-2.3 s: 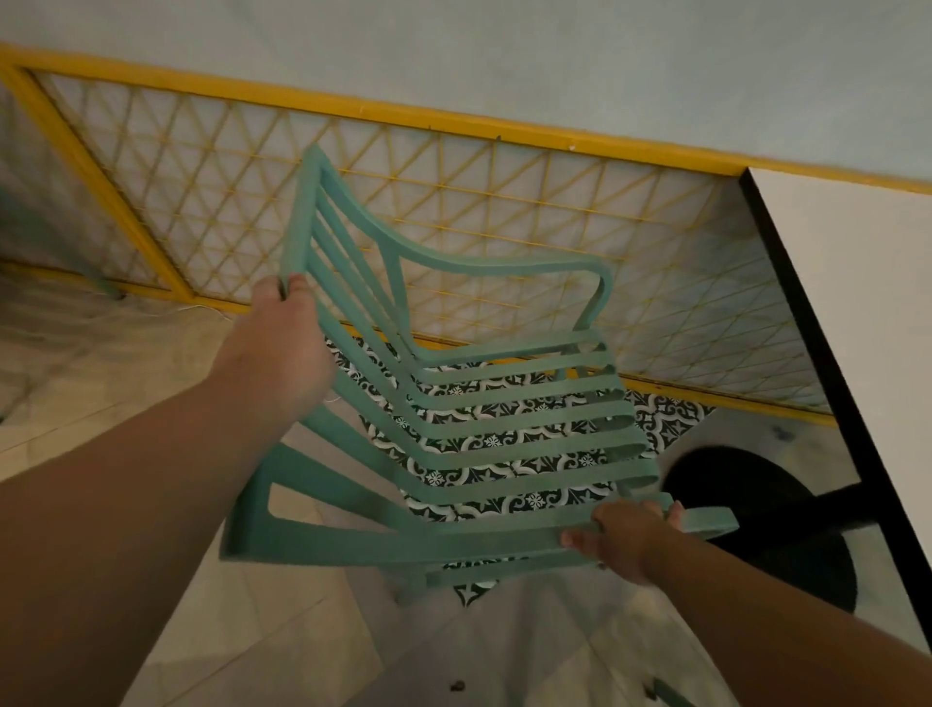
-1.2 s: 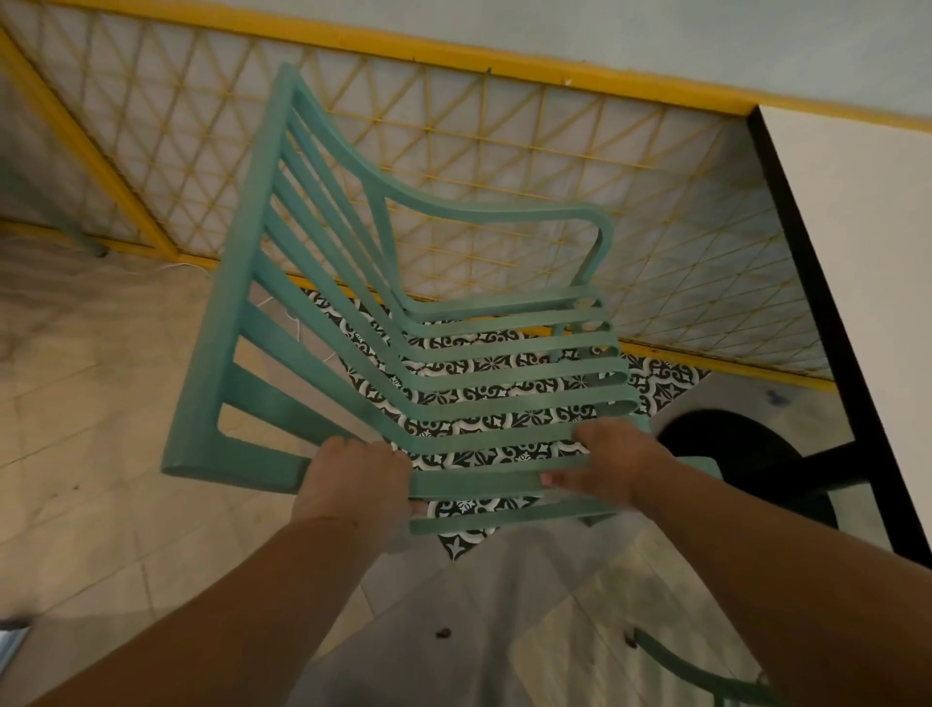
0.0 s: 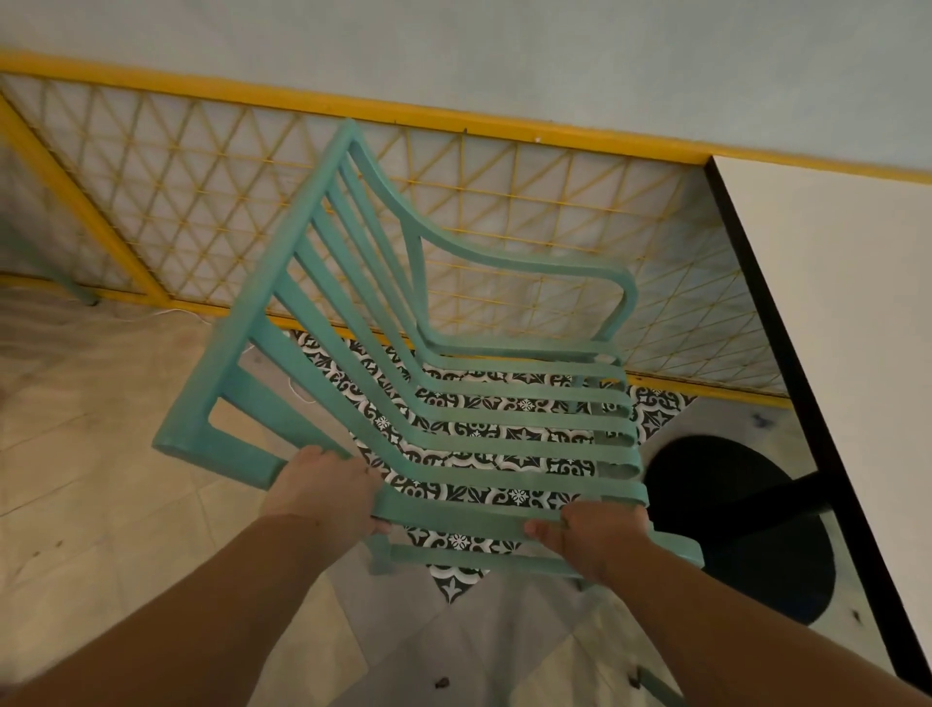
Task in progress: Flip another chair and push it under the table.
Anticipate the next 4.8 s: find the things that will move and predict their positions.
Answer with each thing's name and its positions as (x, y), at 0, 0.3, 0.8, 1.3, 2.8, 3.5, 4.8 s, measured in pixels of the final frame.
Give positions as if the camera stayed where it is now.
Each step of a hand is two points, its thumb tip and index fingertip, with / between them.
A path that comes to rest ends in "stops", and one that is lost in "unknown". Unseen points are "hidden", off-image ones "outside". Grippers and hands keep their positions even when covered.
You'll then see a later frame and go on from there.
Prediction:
mint green slatted armchair: (454, 415) (458, 410) (454, 408) (454, 408) (454, 408) (467, 399) (504, 394)
left hand: (389, 516)/(355, 488) (385, 535)/(359, 484) outside/(83, 145) (106, 63)/(169, 17) (317, 89)/(373, 95) (344, 169)/(320, 171) (405, 163)/(393, 179)
right hand: (525, 520)/(575, 543) (548, 545)/(583, 516) (627, 601)/(655, 463) (497, 290)/(546, 242) (295, 198)/(380, 243) (266, 275)/(236, 324) (349, 224)/(341, 291)

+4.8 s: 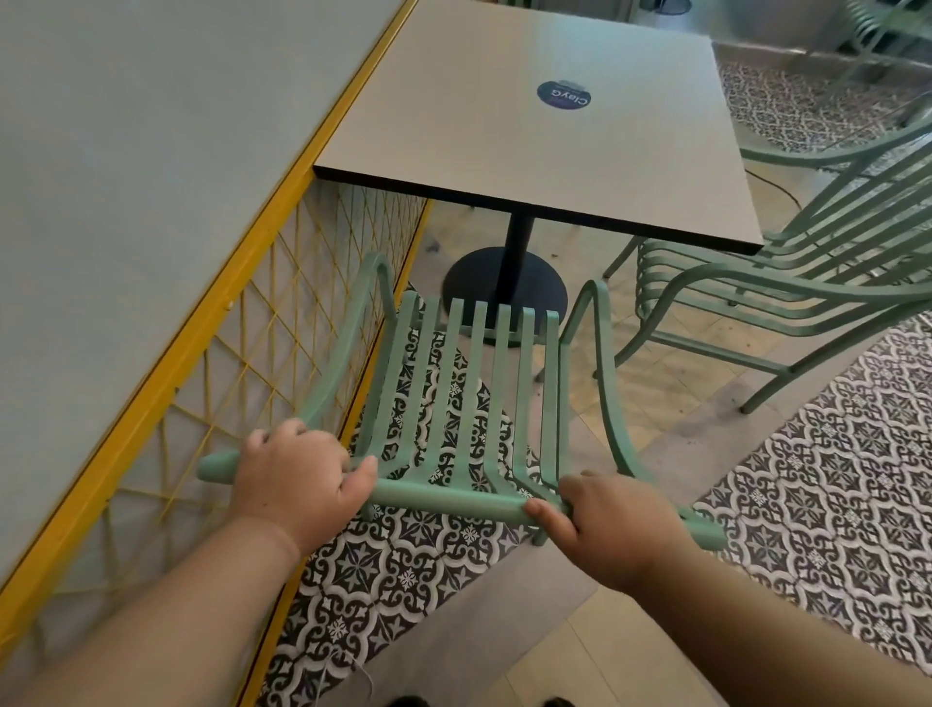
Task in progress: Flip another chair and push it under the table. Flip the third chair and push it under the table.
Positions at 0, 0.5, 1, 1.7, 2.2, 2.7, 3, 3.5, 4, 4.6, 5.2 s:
mint green slatted armchair: (463, 423) (460, 394) (459, 359) (461, 342) (648, 318) stops
left hand: (369, 449)/(335, 482) (356, 404)/(326, 438) (354, 351)/(326, 382) (346, 324)/(334, 357) (510, 359)/(510, 321) (925, 357)/(898, 321) outside outside outside outside outside
right hand: (522, 501)/(567, 518) (510, 448)/(553, 476) (498, 388)/(542, 422) (488, 356)/(529, 397) (799, 472)/(803, 427) outside outside outside outside outside outside

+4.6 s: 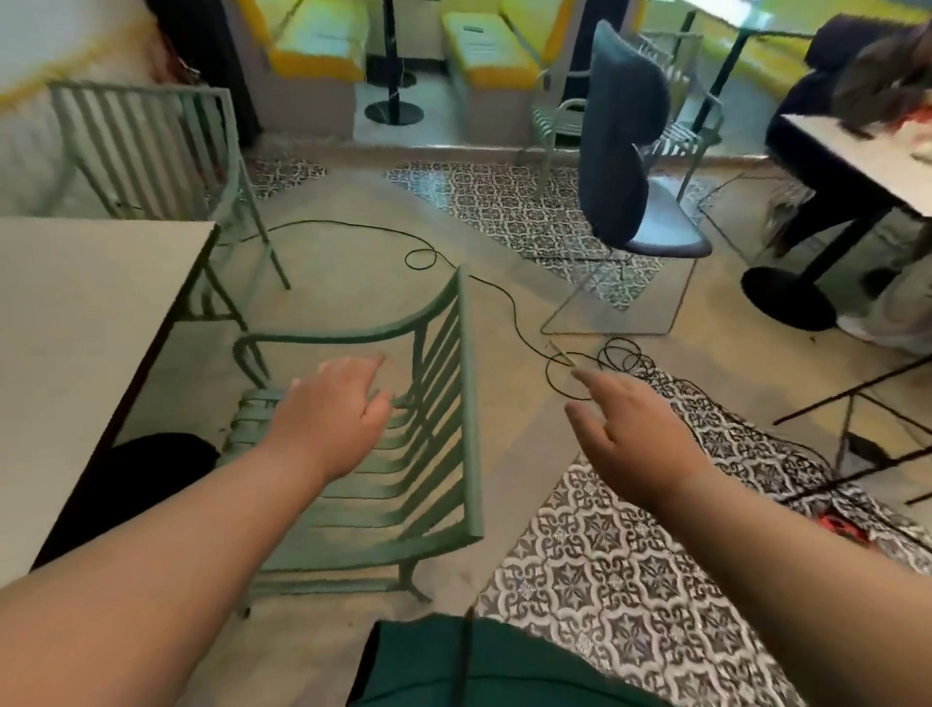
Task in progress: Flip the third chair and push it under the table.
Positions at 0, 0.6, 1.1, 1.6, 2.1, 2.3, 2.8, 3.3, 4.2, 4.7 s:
mint green slatted armchair: (379, 466) (379, 466) (379, 466) (379, 466) (361, 455) (341, 451) (310, 441) (310, 431) (256, 425) (250, 420)
left hand: (385, 383)/(384, 350) (454, 359)/(425, 347) (433, 424)/(396, 414) (448, 412)/(415, 431) (442, 411)/(459, 445) (417, 409)/(437, 440) (374, 401)/(395, 430) (383, 383)/(375, 425) (303, 394)/(314, 436) (293, 393)/(309, 431)
right hand: (569, 402)/(576, 368) (576, 307)/(559, 287) (495, 315)/(474, 304) (446, 313)/(429, 317) (446, 330)/(462, 321) (422, 325)/(440, 319) (386, 318)/(405, 313) (396, 312)/(389, 313) (316, 311)/(341, 311) (306, 310)/(330, 308)

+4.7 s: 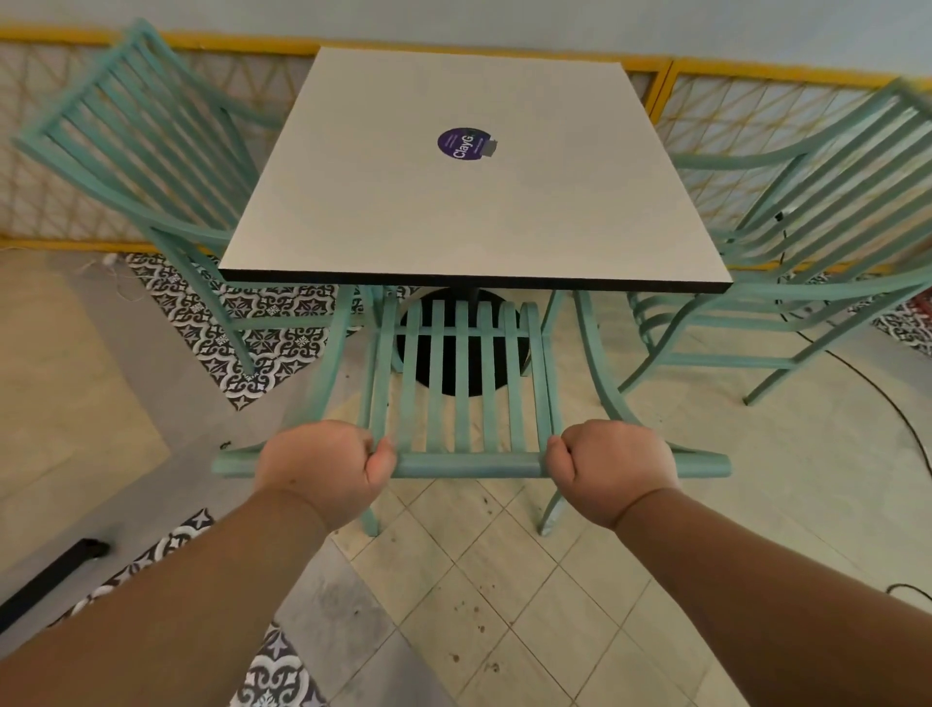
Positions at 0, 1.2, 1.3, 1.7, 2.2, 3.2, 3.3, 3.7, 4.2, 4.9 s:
mint green slatted armchair: (462, 396) (711, 312) stops
left hand: (384, 435)/(350, 468) (488, 251)/(469, 198) (526, 231)/(508, 171) (730, 310)/(719, 255) outside outside outside outside outside outside
right hand: (550, 429)/(578, 466) (767, 309)/(781, 265) (813, 296)/(826, 245) outside outside outside outside outside outside outside

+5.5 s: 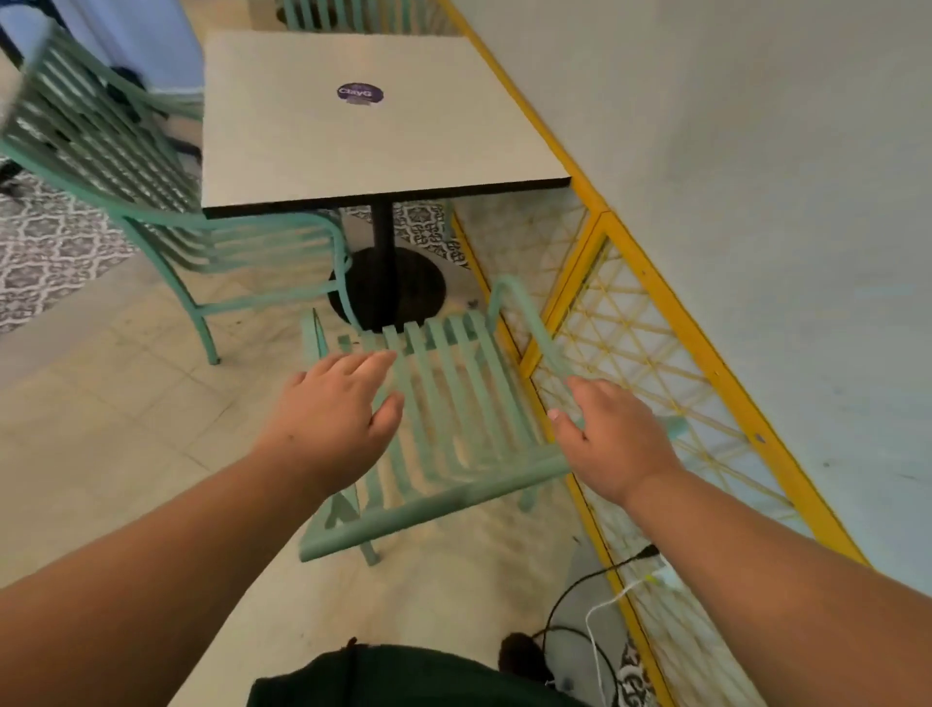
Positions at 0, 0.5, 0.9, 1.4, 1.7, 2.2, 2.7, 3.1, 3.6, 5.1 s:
mint green slatted armchair: (444, 430) (448, 431) (450, 425) (452, 394) (455, 366) (459, 351) (465, 343) (462, 330) (459, 299) (462, 256)
left hand: (402, 389)/(394, 344) (487, 473)/(445, 468) (498, 496)/(440, 506) (493, 443)/(440, 454) (491, 405)/(443, 413) (497, 382)/(452, 391) (473, 381)/(414, 383) (468, 367)/(409, 388) (465, 330)/(408, 350) (455, 297)/(443, 283)
right hand: (555, 408)/(569, 377) (547, 442)/(568, 451) (554, 436)/(591, 451) (547, 392)/(585, 412) (544, 360)/(580, 383) (545, 342)/(579, 363) (517, 371)/(547, 371) (509, 352)/(546, 356) (506, 312)/(538, 321) (526, 286)/(564, 266)

